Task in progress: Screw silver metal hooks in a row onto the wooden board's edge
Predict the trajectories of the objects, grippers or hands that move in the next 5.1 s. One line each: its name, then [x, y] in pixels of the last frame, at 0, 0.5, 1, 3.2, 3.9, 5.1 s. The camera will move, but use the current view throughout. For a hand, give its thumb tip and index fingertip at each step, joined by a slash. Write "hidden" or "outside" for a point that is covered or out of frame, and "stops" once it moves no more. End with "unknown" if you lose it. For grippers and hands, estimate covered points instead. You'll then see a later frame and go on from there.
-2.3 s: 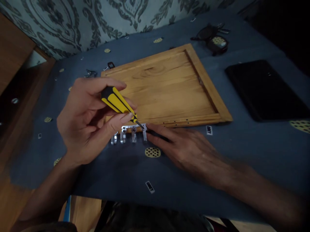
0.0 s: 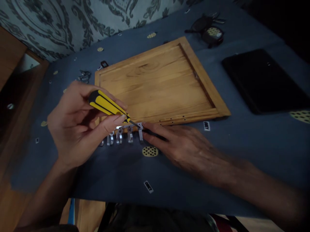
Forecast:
left hand: [128, 114]/[124, 100] [132, 128]/[121, 85] [122, 120]/[108, 93] [111, 112]/[88, 84] [123, 119]/[112, 81] [108, 112]/[88, 88]

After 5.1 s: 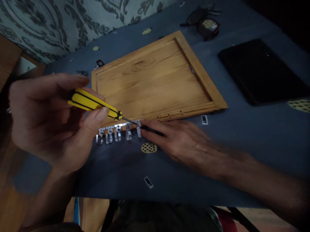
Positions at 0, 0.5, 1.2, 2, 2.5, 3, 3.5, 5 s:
yellow and black screwdriver: [102, 107] [107, 109] [108, 109] [107, 107] [110, 108] [103, 107] stops
left hand: [102, 109]/[80, 86] [115, 113]/[91, 86] [122, 111]/[105, 92] [115, 110]/[105, 70] [113, 115]/[106, 74] [107, 111]/[97, 80] [111, 114]/[97, 75] [106, 111]/[94, 77]

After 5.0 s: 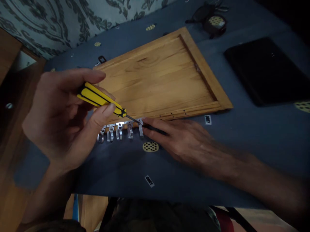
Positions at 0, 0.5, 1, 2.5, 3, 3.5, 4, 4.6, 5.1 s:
yellow and black screwdriver: [107, 103] [110, 105] hidden [110, 106] [113, 106] [100, 102] [109, 105] [111, 106] [108, 103]
left hand: [110, 108]/[99, 71] [119, 112]/[107, 75] unknown

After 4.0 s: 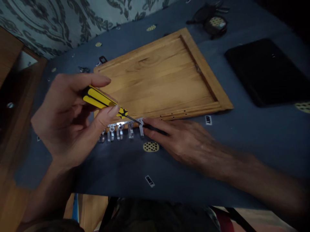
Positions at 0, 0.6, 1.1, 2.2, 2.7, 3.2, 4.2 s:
yellow and black screwdriver: [110, 105] [112, 106] [109, 103] [114, 109] [117, 110] [115, 108] [110, 106]
left hand: [119, 109]/[107, 75] [124, 110]/[114, 84] [124, 108]/[116, 78] [132, 119]/[131, 79] [121, 120]/[128, 80] unknown

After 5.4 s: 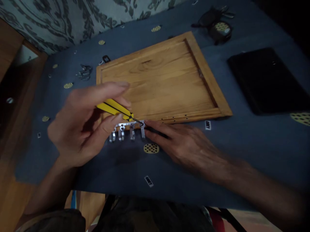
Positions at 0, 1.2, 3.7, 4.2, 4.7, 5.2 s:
yellow and black screwdriver: [118, 110] hidden [117, 116] [119, 118] [122, 116] [125, 116]

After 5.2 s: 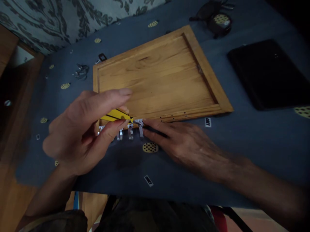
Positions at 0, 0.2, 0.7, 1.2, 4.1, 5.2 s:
yellow and black screwdriver: [119, 115] [119, 114] [127, 125] [104, 108] hidden [113, 134]
right hand: [160, 134]/[140, 129] [161, 134]/[140, 129] [160, 134]/[140, 130] [161, 135]/[141, 130] [157, 135]/[140, 131] [152, 146]/[136, 133]

